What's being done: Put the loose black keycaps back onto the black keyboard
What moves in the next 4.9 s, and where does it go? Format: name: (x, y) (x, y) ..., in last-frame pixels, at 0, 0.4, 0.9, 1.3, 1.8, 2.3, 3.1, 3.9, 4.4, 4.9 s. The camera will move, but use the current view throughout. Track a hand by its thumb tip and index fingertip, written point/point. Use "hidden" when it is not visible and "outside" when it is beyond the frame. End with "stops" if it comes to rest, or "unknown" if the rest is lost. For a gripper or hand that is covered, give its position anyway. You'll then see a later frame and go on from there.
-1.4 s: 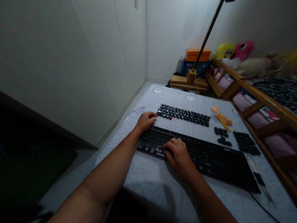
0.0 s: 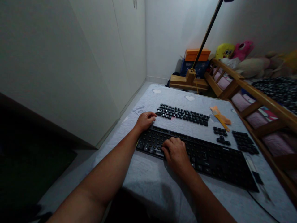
right hand: (164, 148)/(163, 149) (163, 148)/(163, 148) (162, 147)/(162, 148) (162, 146)/(162, 148) (161, 146)/(162, 148) (161, 145)/(161, 147) (161, 145)/(161, 148) (164, 146)/(163, 148) (172, 137)/(169, 139) (174, 120)/(172, 119)

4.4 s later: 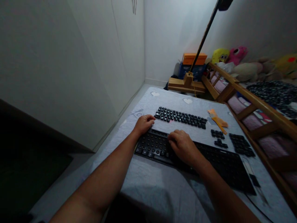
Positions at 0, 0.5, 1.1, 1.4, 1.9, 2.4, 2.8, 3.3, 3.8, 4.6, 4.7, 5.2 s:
black keycap: (168, 121) (168, 121) (168, 120) (169, 120) (170, 124) (164, 148) (159, 152) stops
right hand: (171, 141)/(168, 142) (172, 123)/(170, 121) (170, 122)/(168, 120) (169, 121)/(168, 120) (171, 126)/(170, 125) (166, 151)/(162, 148) (161, 152)/(159, 154) (160, 153)/(158, 154) stops

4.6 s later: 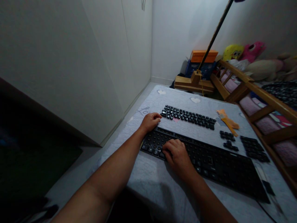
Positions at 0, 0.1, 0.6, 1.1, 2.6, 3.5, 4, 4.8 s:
right hand: (165, 151)/(163, 152) (165, 150)/(162, 151) (165, 150)/(162, 151) (165, 149)/(163, 149) (165, 147)/(163, 149) (165, 146)/(164, 148) (172, 137)/(171, 138) (173, 118)/(172, 117)

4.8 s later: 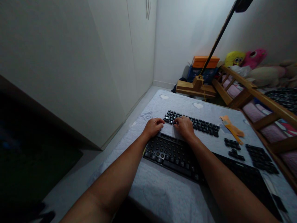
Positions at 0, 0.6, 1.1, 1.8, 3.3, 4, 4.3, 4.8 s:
black keycap: (174, 123) (177, 126) (172, 154) (165, 156) (163, 155) stops
right hand: (175, 124)/(175, 122) (177, 128)/(177, 126) (173, 157)/(171, 155) (166, 157)/(162, 155) (164, 156)/(161, 156) (163, 156)/(160, 155) (162, 155)/(160, 156) (162, 155)/(162, 154)

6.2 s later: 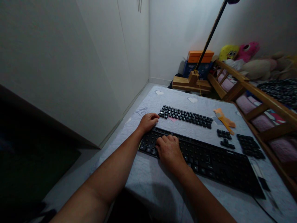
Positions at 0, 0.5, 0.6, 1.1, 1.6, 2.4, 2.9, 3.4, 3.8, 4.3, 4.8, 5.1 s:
right hand: (157, 146)/(157, 145) (157, 144)/(157, 146) (158, 145)/(157, 146) (159, 146)/(156, 147) (158, 145)/(156, 146) (158, 146)/(156, 147) (158, 145)/(156, 146) (158, 144)/(157, 146) (162, 142)/(162, 142) (172, 122)/(171, 120) (168, 118)/(168, 116) (167, 118)/(168, 117)

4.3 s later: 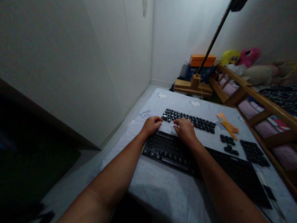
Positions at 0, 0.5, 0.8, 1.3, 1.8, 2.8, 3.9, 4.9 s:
black keycap: (169, 120) (169, 120) (169, 120) (164, 136) (161, 150) (159, 150) (158, 149) (157, 148)
right hand: (175, 126)/(174, 124) (171, 121)/(171, 119) (170, 121)/(171, 121) (165, 138)/(164, 136) (161, 153)/(160, 149) (160, 152)/(158, 150) (159, 150)/(157, 149) (157, 146)/(157, 150)

